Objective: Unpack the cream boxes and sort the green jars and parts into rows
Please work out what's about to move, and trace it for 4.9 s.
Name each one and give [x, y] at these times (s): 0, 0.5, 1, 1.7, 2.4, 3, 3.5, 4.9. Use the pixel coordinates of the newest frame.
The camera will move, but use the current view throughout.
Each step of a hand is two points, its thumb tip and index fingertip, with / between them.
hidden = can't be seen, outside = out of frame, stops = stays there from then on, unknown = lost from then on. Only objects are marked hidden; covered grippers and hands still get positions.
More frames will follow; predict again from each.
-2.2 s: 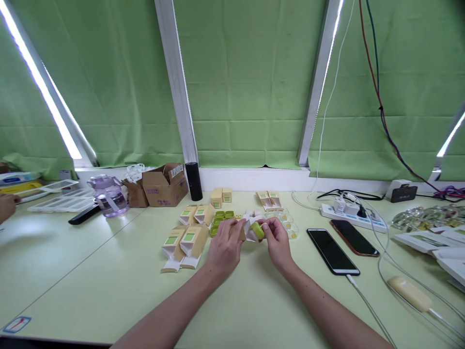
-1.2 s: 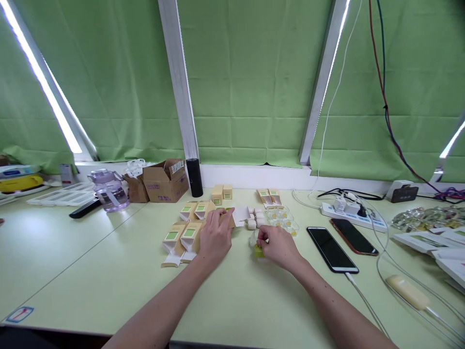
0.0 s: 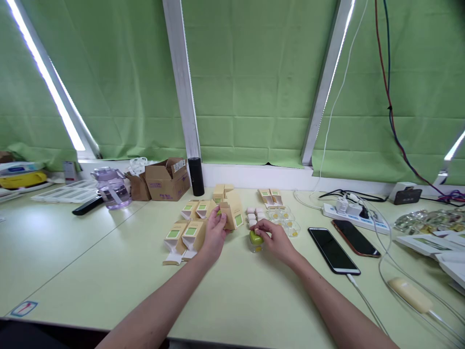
cream carton with green label: [232, 212] [238, 217] [246, 217] [259, 210] stops
left hand: [227, 213]/[223, 206] [230, 214]/[230, 210] [239, 210]/[240, 206] [251, 227]/[250, 210] [251, 226]/[249, 212] [252, 226]/[249, 212] [251, 227]/[248, 214] [247, 222]/[246, 216]
right hand: [257, 230]/[255, 233] [257, 234]/[253, 230] [258, 222]/[254, 218] [264, 216]/[261, 219] [261, 218]/[260, 216] [261, 222]/[260, 216] [259, 223]/[258, 215] [262, 219]/[256, 219]

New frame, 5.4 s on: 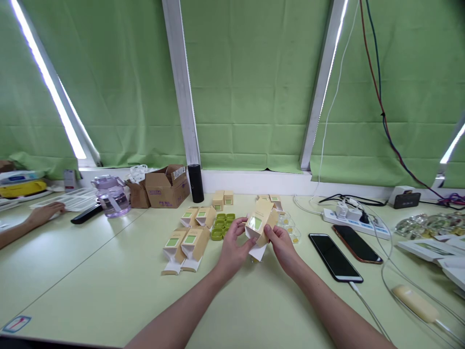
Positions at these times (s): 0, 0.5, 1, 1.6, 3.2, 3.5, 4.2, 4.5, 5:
cream carton with green label: [259, 222] [261, 224] [260, 229] [257, 229] [267, 240] [253, 209] [246, 198] [253, 202] [255, 202]
left hand: [258, 238]/[248, 222] [252, 234]/[250, 223] [253, 231]/[249, 224] [250, 228]/[244, 224] [245, 237]/[249, 236] [238, 220]/[237, 220] [245, 193]/[241, 196] [249, 199]/[243, 197] [253, 204]/[248, 200]

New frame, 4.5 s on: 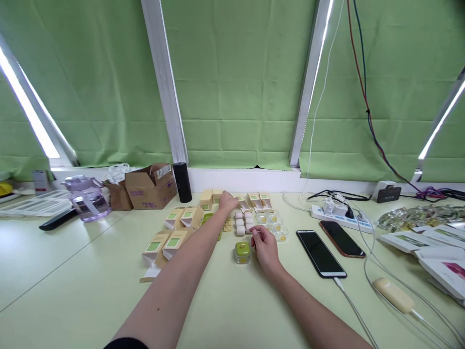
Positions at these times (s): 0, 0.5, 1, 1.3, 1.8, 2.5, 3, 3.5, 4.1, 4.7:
green jar lid with gold ring: [243, 248] [243, 248] [243, 248] [243, 248] [243, 248] [235, 231] [239, 232] [238, 233] stops
clear jar base: [243, 258] [243, 258] [243, 258] [243, 258] [243, 258] [240, 236] [242, 240] [241, 240] [240, 241] [240, 236]
right hand: [253, 229]/[249, 232] [252, 229]/[249, 232] [253, 229]/[248, 232] [253, 229]/[249, 232] [252, 230]/[249, 233] [245, 234]/[244, 232] [247, 233]/[240, 239] [247, 232]/[240, 240] [244, 238]/[244, 231] [239, 245]/[248, 226]

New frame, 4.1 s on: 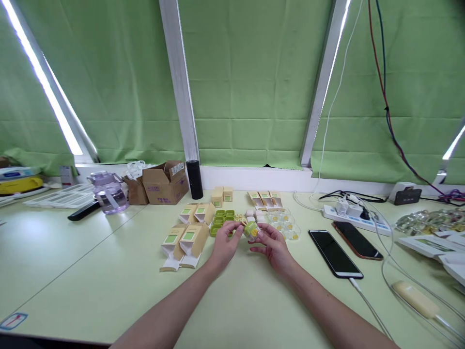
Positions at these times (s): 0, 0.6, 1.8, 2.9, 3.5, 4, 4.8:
green jar lid with gold ring: [251, 230] [249, 230] [236, 222] [233, 222] [233, 222] [236, 225] [251, 226]
clear jar base: [254, 236] [253, 231] [255, 226] [296, 243] [296, 247] stops
white inner jar pot: hidden hidden [243, 223] [240, 222] [240, 222] [242, 228] [258, 226]
left hand: [244, 226]/[246, 228] [245, 227]/[245, 225] [233, 218]/[231, 220] [231, 217]/[229, 221] [232, 218]/[230, 222] [236, 225]/[231, 228] [230, 217]/[230, 228]
right hand: [258, 233]/[257, 226] [253, 239]/[260, 222] [258, 238]/[261, 220] [313, 247]/[307, 249] [302, 230]/[296, 224] [253, 232]/[239, 226] [257, 228]/[255, 224]

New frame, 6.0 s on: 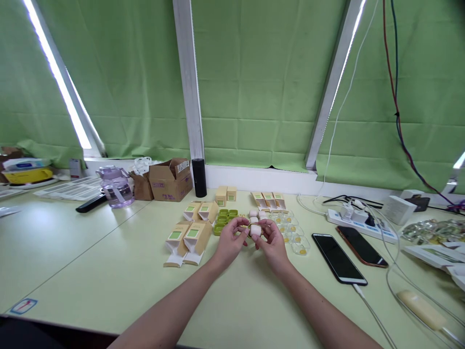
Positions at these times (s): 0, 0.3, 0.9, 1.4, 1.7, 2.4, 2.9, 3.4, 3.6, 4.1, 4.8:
green jar lid with gold ring: [252, 230] [250, 232] [249, 231] hidden hidden hidden hidden [248, 230] [248, 228] [247, 224] [240, 218]
white inner jar pot: [256, 231] [254, 231] [254, 230] [255, 232] [255, 232] [253, 231] [252, 231] [255, 230] [256, 228] [265, 221] [269, 221]
left hand: [251, 229]/[249, 225] [253, 230]/[251, 224] [252, 231]/[251, 224] [252, 232]/[254, 226] [251, 232]/[254, 226] [246, 230]/[252, 225] [244, 230]/[251, 225] [251, 233]/[252, 222] [255, 234]/[252, 222] [249, 225]/[245, 217] [241, 218]/[236, 211]
right hand: [253, 235]/[260, 225] [252, 235]/[258, 224] [255, 237]/[255, 222] [256, 238]/[250, 226] [256, 237]/[250, 226] [254, 235]/[249, 225] [254, 235]/[249, 225] [255, 234]/[252, 224] [255, 232]/[254, 225] [268, 219]/[264, 218] [266, 224]/[267, 214]

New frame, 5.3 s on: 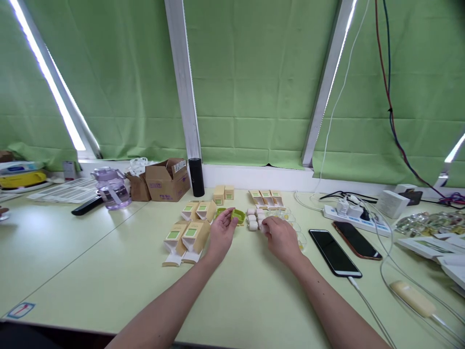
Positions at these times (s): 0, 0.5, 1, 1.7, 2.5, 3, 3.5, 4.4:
green jar lid with gold ring: [238, 216] [239, 217] [240, 217] [251, 224] [256, 227] [255, 229] stops
left hand: [238, 217]/[234, 209] [239, 218]/[235, 210] [240, 219]/[235, 211] [254, 233]/[241, 222] [250, 227]/[244, 221] [247, 230]/[249, 222] [249, 230]/[251, 226] [245, 229]/[247, 230]
right hand: [273, 233]/[265, 228] [271, 234]/[264, 234] [272, 235]/[264, 233] [252, 234]/[255, 220] [255, 235]/[258, 221] [255, 236]/[255, 222] [255, 236]/[253, 221] [253, 238]/[250, 222]

